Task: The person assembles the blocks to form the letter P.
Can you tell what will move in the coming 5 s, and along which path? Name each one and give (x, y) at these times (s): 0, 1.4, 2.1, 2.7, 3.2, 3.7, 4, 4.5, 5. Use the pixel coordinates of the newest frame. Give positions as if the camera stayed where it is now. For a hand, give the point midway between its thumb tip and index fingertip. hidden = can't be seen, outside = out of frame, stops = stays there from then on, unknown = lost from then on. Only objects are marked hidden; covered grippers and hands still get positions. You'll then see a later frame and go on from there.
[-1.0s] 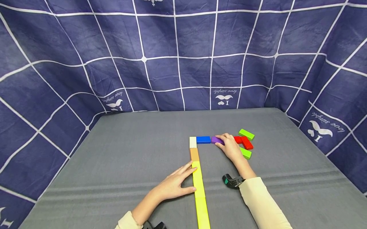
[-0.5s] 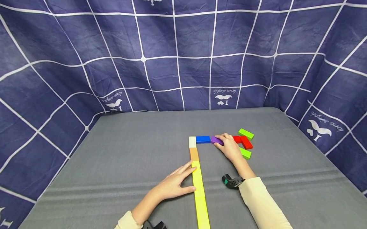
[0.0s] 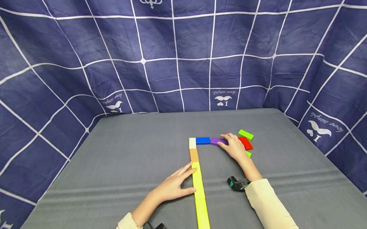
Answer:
lime green rectangular block: (248, 154) (235, 154) (235, 153) (235, 153) (235, 153) (236, 152) (232, 149) stops
right hand: (218, 140) (230, 153) (229, 153) (229, 153) (229, 153) (232, 153) (229, 150) (228, 148) (244, 143)

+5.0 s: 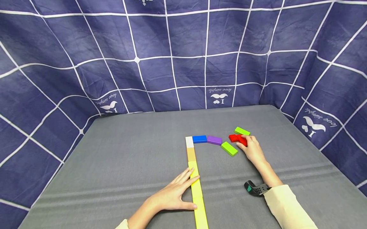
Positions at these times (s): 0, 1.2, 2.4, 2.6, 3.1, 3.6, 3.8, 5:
long red rectangular block: (243, 141) (246, 162) (233, 163) (233, 163) (236, 163) (236, 162) (234, 162) (233, 164)
right hand: (240, 140) (244, 165) (230, 164) (231, 163) (235, 162) (233, 162) (232, 162) (242, 132)

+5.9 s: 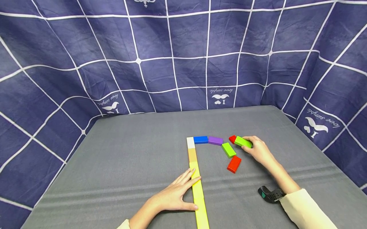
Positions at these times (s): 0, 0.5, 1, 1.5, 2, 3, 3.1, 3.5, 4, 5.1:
lime green rectangular block: (244, 142) (230, 160) (221, 178) (221, 177) (221, 177) (221, 175) (222, 175) (219, 175) stops
small red square block: (233, 139) (233, 139) (233, 139) (233, 139) (233, 139) (233, 139) (233, 139) (233, 139) (234, 140) (204, 175)
right hand: (243, 143) (228, 162) (219, 180) (234, 167) (231, 166) (221, 178) (221, 174) (237, 141) (233, 142) (203, 178)

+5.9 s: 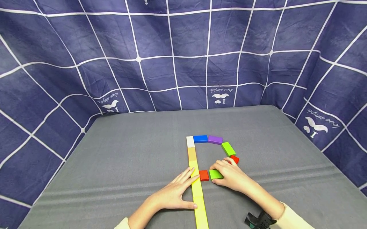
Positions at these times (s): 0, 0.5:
right hand: (210, 179) (226, 164)

